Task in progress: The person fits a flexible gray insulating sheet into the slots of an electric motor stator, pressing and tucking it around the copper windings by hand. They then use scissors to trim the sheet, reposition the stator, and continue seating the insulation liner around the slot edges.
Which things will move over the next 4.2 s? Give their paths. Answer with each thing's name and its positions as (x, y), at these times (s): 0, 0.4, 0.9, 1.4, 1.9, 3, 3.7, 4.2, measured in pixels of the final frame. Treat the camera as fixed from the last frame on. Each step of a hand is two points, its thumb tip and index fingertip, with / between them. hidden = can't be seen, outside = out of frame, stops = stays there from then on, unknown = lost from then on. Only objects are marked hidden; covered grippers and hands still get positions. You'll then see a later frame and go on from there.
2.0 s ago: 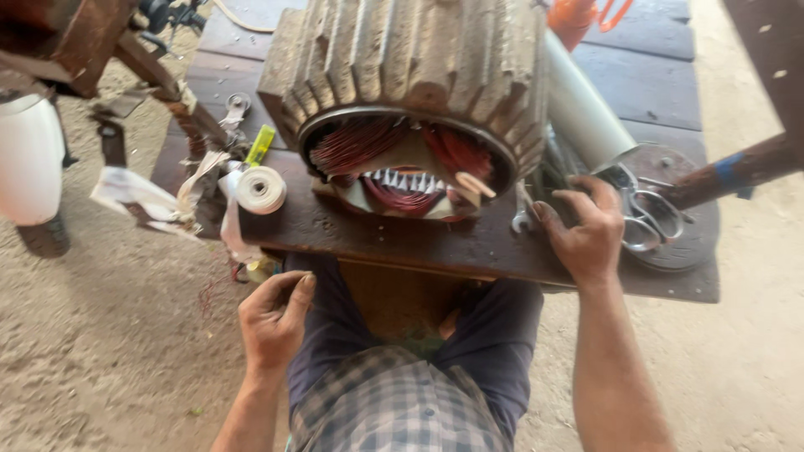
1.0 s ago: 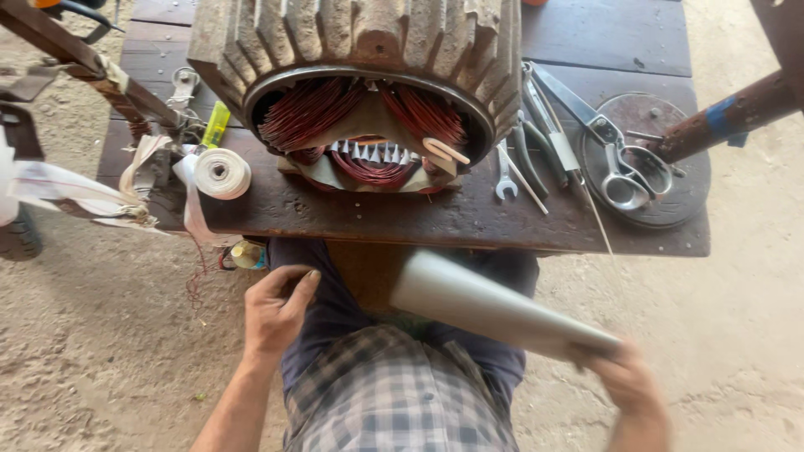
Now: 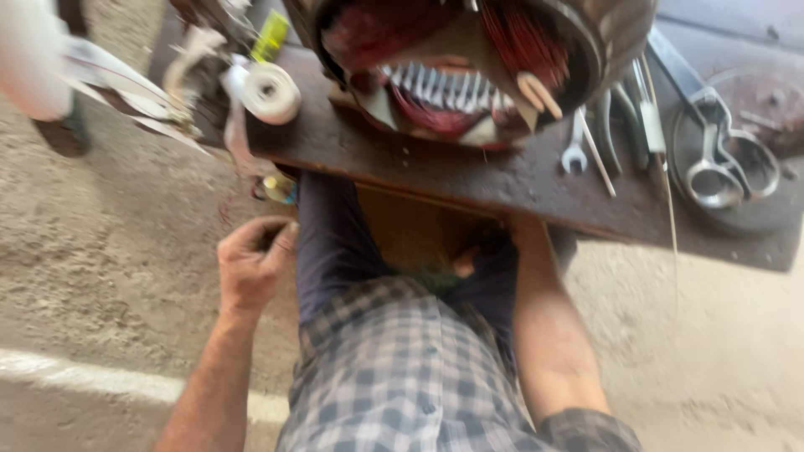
white cloth tape strip: (119, 88) (119, 88) (119, 88) (119, 88) (130, 150) (312, 233) (273, 213) (407, 209)
thin copper wire piece: hidden hidden hidden hidden hidden (408, 278) (424, 235) (469, 168)
left hand: (296, 224)/(292, 220) (259, 204)/(256, 200) (172, 114)/(82, 56) (76, 97)/(22, 42) (103, 123)/(94, 103) (392, 312)/(388, 262) (392, 231)/(394, 219) (405, 194)/(398, 173)
right hand: (491, 185)/(499, 179) (435, 226)/(450, 202) (362, 270)/(355, 230) (333, 279)/(318, 254) (346, 300)/(336, 267) (451, 304)/(447, 288) (453, 255)/(452, 243) (497, 170)/(529, 158)

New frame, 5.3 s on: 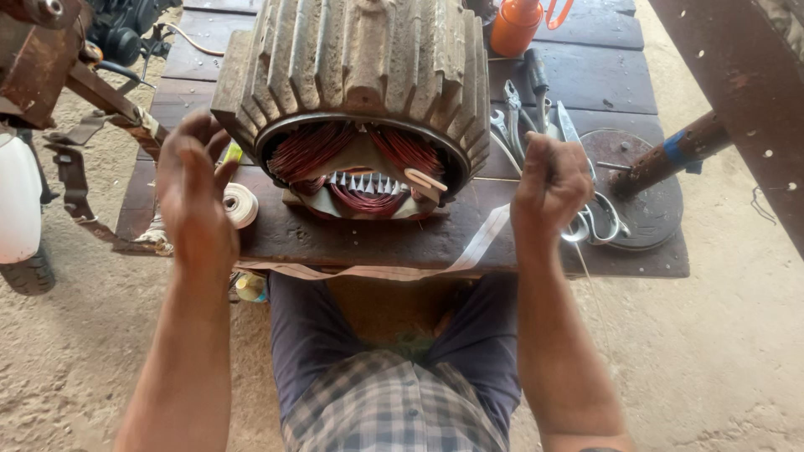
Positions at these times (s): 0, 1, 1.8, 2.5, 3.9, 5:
electric motor stator: (361, 100) (374, 143) stops
white cloth tape strip: (371, 271) (378, 288) (373, 329) (288, 302) (352, 297) (343, 277)
thin copper wire piece: hidden hidden (434, 261) (392, 289) hidden hidden
left hand: (189, 144)/(208, 114) (259, 188)/(279, 199) (251, 224)/(235, 226) (370, 273)/(364, 275) (311, 291)/(313, 292) (314, 290)/(316, 287)
right hand: (538, 134)/(525, 152) (545, 74)/(513, 88) (474, 284)/(468, 267) (414, 315)/(413, 305) (446, 270)/(446, 258) (398, 247)/(395, 231)

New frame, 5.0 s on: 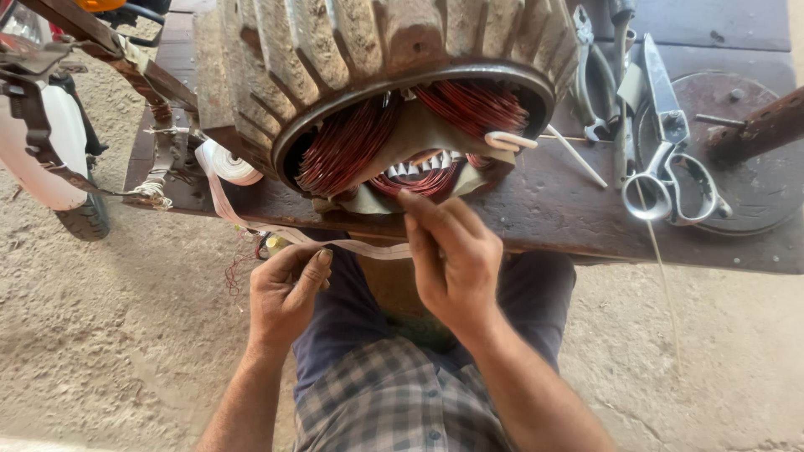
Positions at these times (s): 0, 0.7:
white cloth tape strip: (352, 246) (316, 253)
right hand: (415, 214)/(412, 193) (403, 205)/(390, 175)

